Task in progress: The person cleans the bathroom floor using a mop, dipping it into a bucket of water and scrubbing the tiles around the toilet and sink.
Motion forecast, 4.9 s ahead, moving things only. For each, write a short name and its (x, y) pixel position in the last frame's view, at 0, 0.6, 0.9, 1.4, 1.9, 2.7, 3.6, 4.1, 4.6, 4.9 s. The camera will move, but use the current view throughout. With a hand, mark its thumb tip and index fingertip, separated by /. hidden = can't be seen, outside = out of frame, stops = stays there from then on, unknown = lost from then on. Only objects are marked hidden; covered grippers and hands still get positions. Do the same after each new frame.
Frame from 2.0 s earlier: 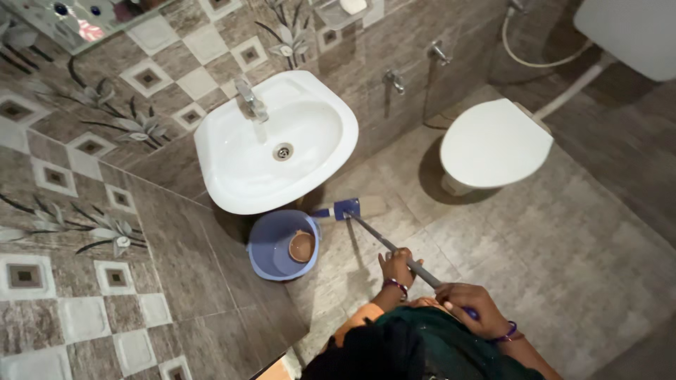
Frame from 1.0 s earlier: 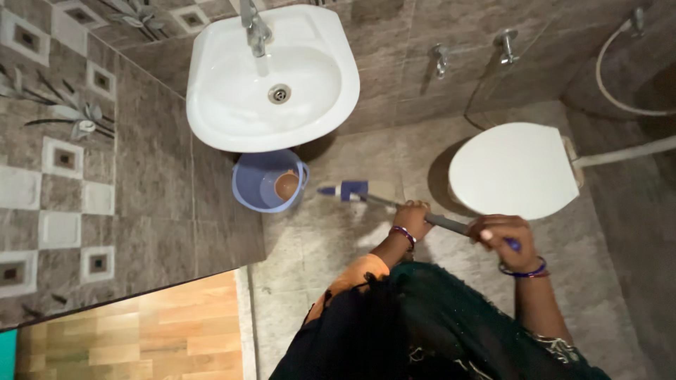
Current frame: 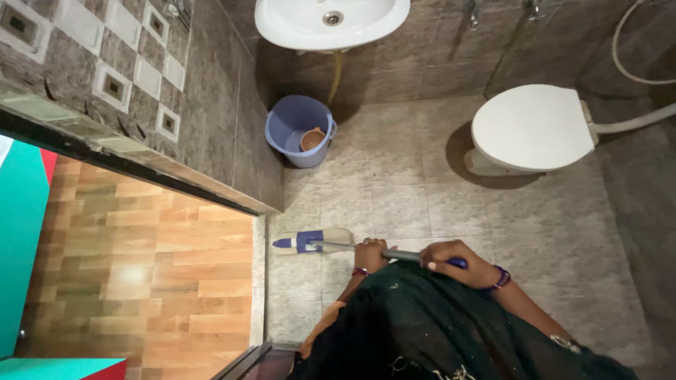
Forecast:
flat mop with grey handle and purple head: (344, 247) (426, 217) (374, 231) (315, 248) (385, 187) (476, 200) (582, 237) (606, 244) (471, 198) (448, 200)
left hand: (395, 246)/(382, 251) (467, 246)/(451, 243) (422, 246)/(409, 250) (356, 255)/(348, 246) (411, 212)/(408, 199) (503, 246)/(493, 234) (580, 288)/(573, 275) (584, 287)/(575, 274) (478, 230)/(467, 224) (455, 240)/(446, 232)
right hand: (428, 266)/(436, 269) (499, 279)/(504, 284) (456, 269)/(463, 275) (387, 273)/(384, 273) (456, 236)/(456, 238) (563, 282)/(560, 294) (669, 347)/(660, 340) (663, 331)/(666, 328) (556, 264)/(546, 260) (514, 283)/(504, 281)

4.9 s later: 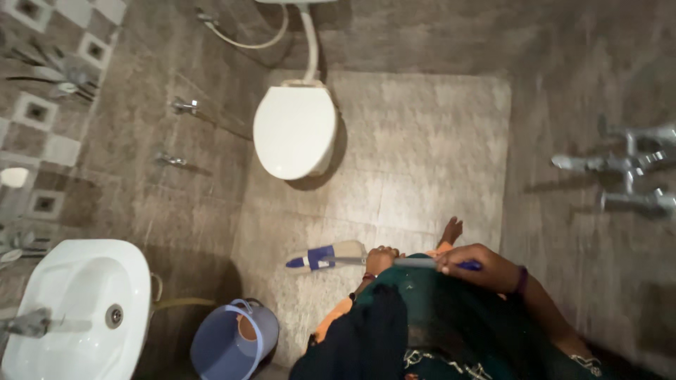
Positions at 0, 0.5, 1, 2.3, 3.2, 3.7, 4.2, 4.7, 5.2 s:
flat mop with grey handle and purple head: (357, 261) (471, 245) (525, 312) (372, 301) (346, 275) (492, 188) (503, 168) (482, 95) (443, 88)
left hand: (406, 254)/(396, 257) (505, 281)/(496, 273) (523, 336)/(530, 323) (407, 321)/(406, 312) (381, 278)/(383, 277) (490, 227)/(496, 214) (500, 230)/(512, 227) (493, 151)/(499, 148) (469, 132)/(476, 128)
right hand: (447, 271)/(444, 273) (558, 366)/(554, 353) outside outside (430, 307)/(422, 307) (546, 273)/(545, 266) (526, 271)/(524, 266) (527, 157)/(527, 155) (501, 149)/(500, 148)

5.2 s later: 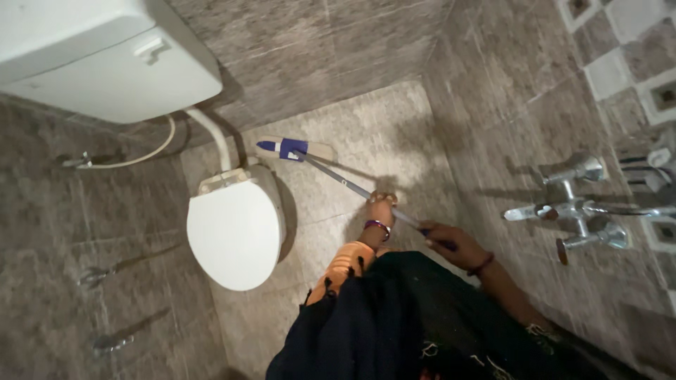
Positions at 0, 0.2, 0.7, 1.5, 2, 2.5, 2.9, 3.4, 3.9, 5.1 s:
flat mop with grey handle and purple head: (346, 184) (380, 181) (471, 214) (403, 374) outside outside outside outside (534, 349) (490, 217)
left hand: (392, 206)/(397, 199) (425, 212)/(432, 203) (493, 265)/(501, 256) (451, 366)/(436, 350) outside outside outside outside (555, 367)/(544, 356) (506, 247)/(497, 240)
right hand: (429, 245)/(428, 242) (473, 252)/(467, 242) (538, 335)/(540, 329) outside outside outside outside outside outside (556, 323)/(548, 327)

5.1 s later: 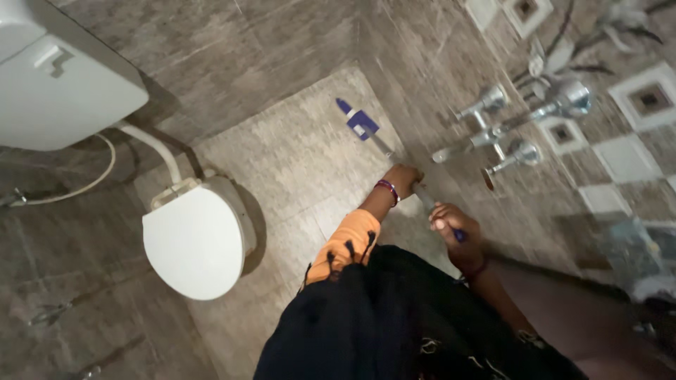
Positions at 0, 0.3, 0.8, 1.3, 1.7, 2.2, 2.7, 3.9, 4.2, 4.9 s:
flat mop with grey handle and purple head: (389, 155) (375, 125) (304, 150) (331, 239) (407, 261) (425, 308) outside (466, 302) (477, 264) (355, 229)
left hand: (424, 187)/(416, 183) (408, 168)/(414, 161) (353, 161)/(345, 163) (382, 237)/(371, 234) (457, 263)/(456, 254) (482, 309)/(475, 301) (371, 370)/(366, 376) (514, 307)/(501, 304) (503, 285)/(510, 279) (395, 235)/(390, 233)
right hand: (438, 221)/(437, 229) (429, 176)/(426, 190) (360, 179)/(367, 187) (407, 261)/(421, 257) (529, 289)/(529, 303) outside outside outside outside (439, 273)/(444, 278)

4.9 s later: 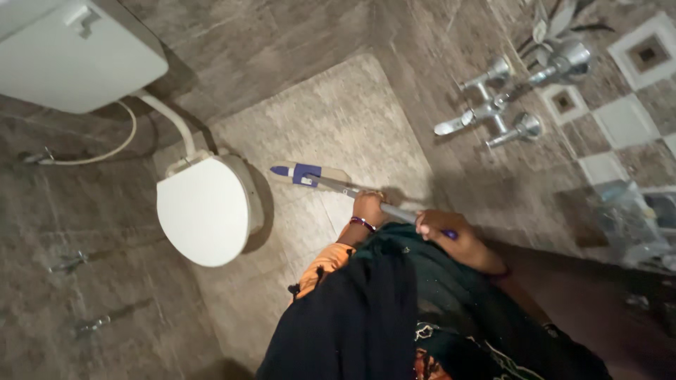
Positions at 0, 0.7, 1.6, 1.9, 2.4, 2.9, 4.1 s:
flat mop with grey handle and purple head: (348, 191) (386, 117) (342, 219) (366, 258) (386, 318) (299, 376) (442, 244)
left hand: (390, 207)/(385, 205) (417, 158)/(421, 150) (398, 227)/(384, 219) (417, 265)/(412, 256) (442, 326)/(434, 318) (348, 352)/(341, 344) (475, 286)/(473, 268)
right hand: (422, 228)/(426, 234) (431, 165)/(434, 178) (429, 237)/(439, 245) (477, 305)/(480, 308) outside outside (515, 362)/(524, 369)

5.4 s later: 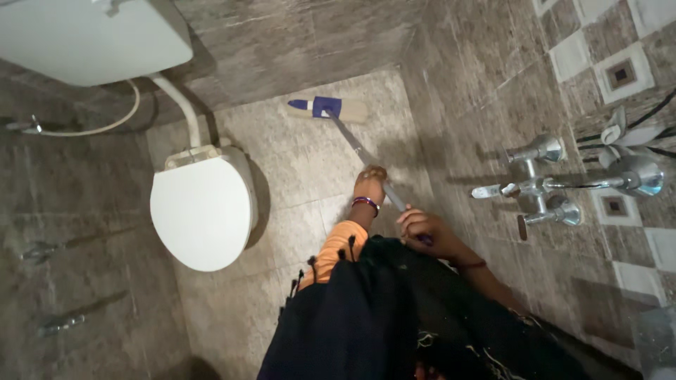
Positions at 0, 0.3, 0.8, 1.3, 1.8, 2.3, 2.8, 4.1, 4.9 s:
flat mop with grey handle and purple head: (360, 151) (345, 202) (405, 287) (446, 318) outside outside outside (396, 166) (337, 166)
left hand: (382, 184)/(386, 175) (378, 214)/(375, 208) (442, 298)/(443, 286) (471, 342)/(481, 327) (346, 377)/(342, 373) outside outside (421, 204)/(425, 196) (377, 197)/(373, 179)
right hand: (405, 241)/(416, 240) (418, 279)/(425, 278) outside outside outside outside outside (450, 268)/(461, 270) (419, 231)/(431, 229)

